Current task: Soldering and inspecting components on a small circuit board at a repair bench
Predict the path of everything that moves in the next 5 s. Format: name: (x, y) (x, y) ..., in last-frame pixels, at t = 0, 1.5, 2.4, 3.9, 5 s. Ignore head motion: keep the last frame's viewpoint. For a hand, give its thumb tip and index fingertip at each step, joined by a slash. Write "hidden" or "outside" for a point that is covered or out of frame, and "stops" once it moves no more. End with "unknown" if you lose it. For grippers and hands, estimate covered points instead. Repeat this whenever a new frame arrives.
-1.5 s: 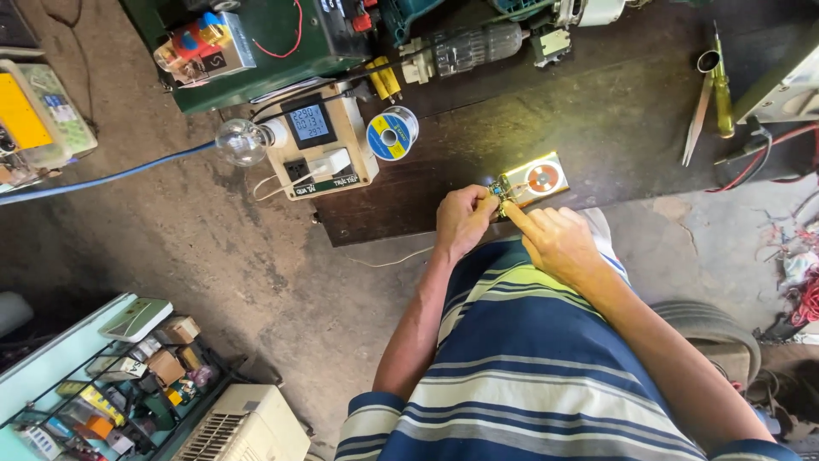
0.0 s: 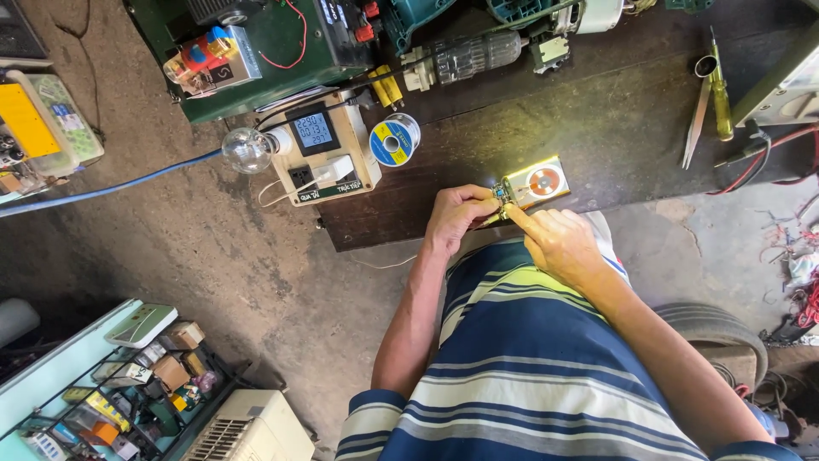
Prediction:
right hand: (528, 231)/(511, 210) (525, 234)/(513, 216) (508, 235)/(498, 187) (502, 240)/(495, 189) (506, 184)/(521, 164)

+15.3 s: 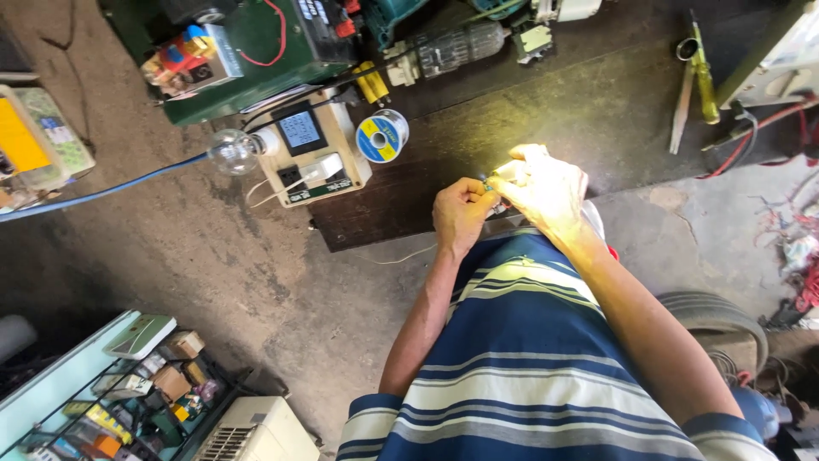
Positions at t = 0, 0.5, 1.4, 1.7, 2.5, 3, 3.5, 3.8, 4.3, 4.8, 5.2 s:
opened power bank with coil and circuit board: (516, 175) (516, 173) (517, 173) (517, 174) (517, 174) (520, 179) (520, 182) (508, 191) stops
left hand: (495, 198)/(488, 196) (493, 197)/(488, 196) (492, 196)/(490, 195) (493, 197)/(491, 197) (494, 199)/(489, 194) (483, 223)/(478, 201) (489, 218)/(485, 215) (489, 220)/(486, 220) (482, 217)/(479, 213) stops
right hand: (495, 181)/(510, 149) (492, 181)/(512, 150) (491, 181)/(508, 149) (491, 183)/(507, 151) (496, 179)/(513, 148) (550, 182)/(561, 168) (527, 214)/(539, 185) (500, 229)/(493, 189) (499, 215)/(480, 179) stops

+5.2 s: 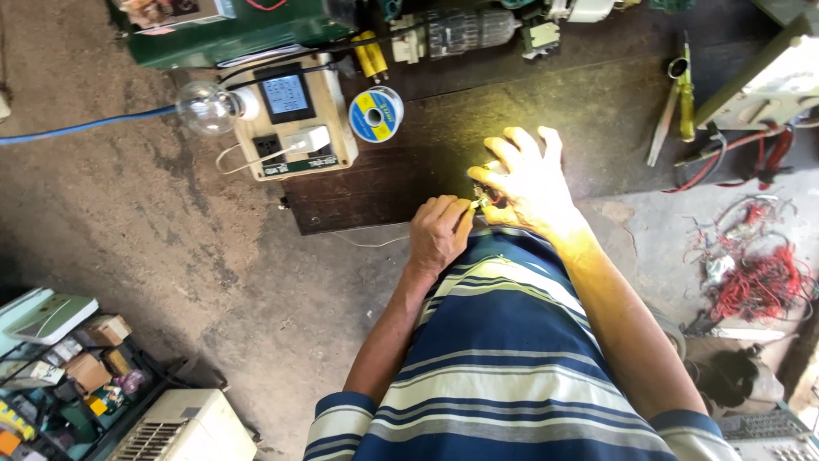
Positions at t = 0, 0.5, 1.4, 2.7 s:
white USB charging cable: (371, 246) (363, 246) (354, 251) (294, 217)
left hand: (471, 210)/(468, 206) (470, 208)/(466, 207) (449, 216)/(448, 211) (266, 184)/(264, 184)

